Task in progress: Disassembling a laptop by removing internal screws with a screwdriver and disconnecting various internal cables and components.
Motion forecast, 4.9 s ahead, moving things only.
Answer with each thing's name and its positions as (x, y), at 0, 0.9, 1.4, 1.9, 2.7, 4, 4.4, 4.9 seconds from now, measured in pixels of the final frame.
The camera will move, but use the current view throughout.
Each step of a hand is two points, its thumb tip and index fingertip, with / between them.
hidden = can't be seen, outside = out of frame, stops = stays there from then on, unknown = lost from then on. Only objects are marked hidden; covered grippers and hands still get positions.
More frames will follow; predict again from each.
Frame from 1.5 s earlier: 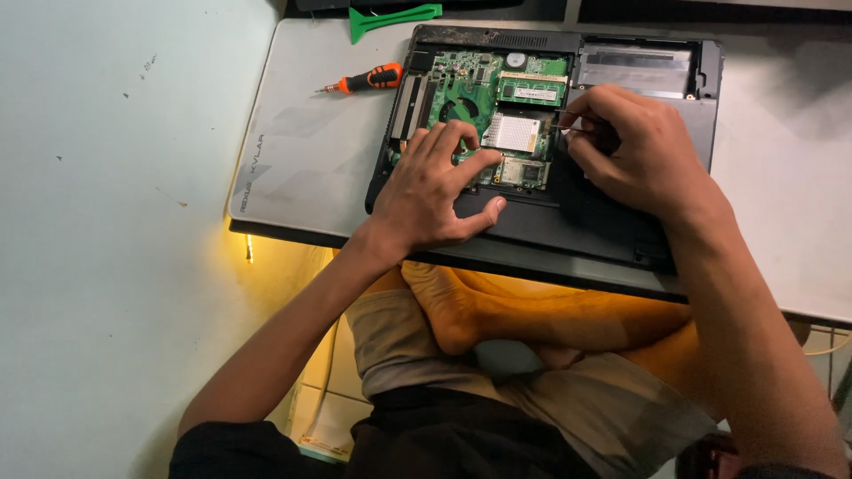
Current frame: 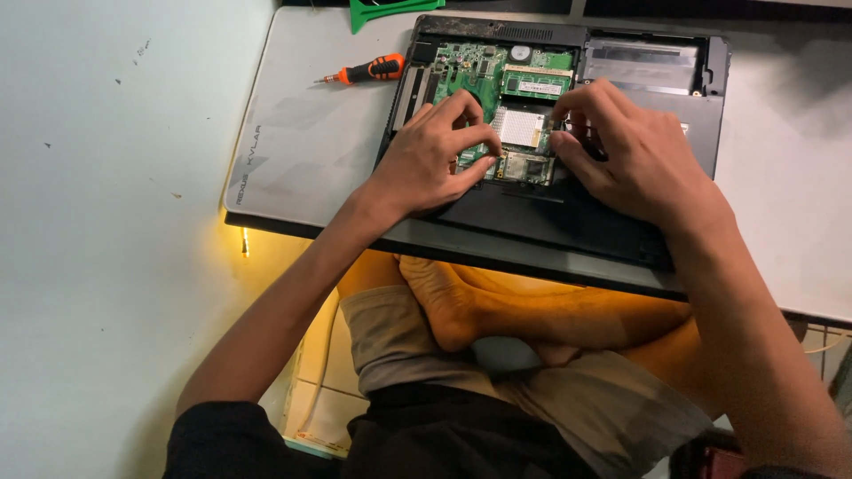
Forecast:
thin black antenna cable: (551, 130) (516, 154) (512, 156) (510, 155) (513, 154) hidden hidden hidden
right hand: (555, 138)/(562, 118) (514, 153)/(518, 155) (512, 153)/(520, 157) (506, 145)/(525, 160) (507, 155)/(521, 158) (503, 149)/(518, 157) (500, 149)/(525, 162) (506, 153)/(521, 155)

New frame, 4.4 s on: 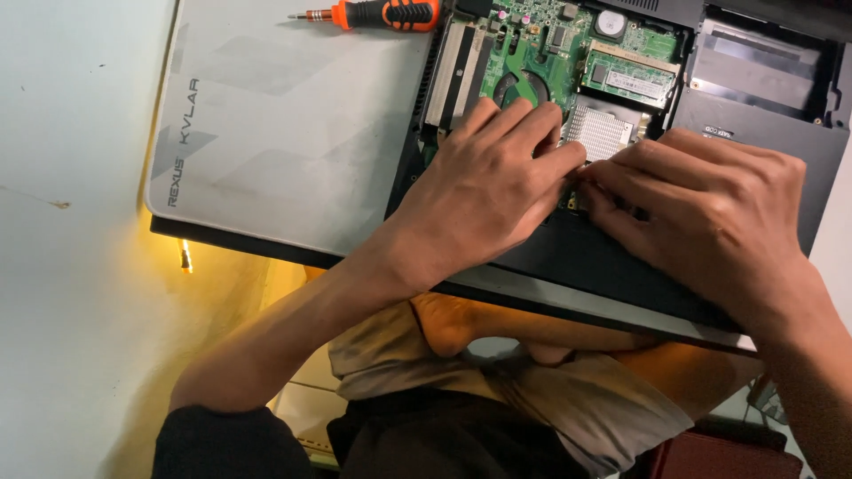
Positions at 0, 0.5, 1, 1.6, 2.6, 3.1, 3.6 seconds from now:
thin black antenna cable: hidden hidden (658, 118) (664, 115) (671, 112) (667, 82) (643, 119)
left hand: (556, 169)/(563, 155) (549, 173)/(559, 154) (566, 187)/(577, 175) (580, 187)/(578, 145) (611, 71)/(623, 38) outside (571, 163)/(572, 128)
right hand: (580, 169)/(609, 190) (581, 170)/(600, 176) (691, 95)/(684, 91) (699, 101)/(691, 99) (815, 30)/(795, 18) (696, 88)/(688, 71) (665, 130)/(662, 108)

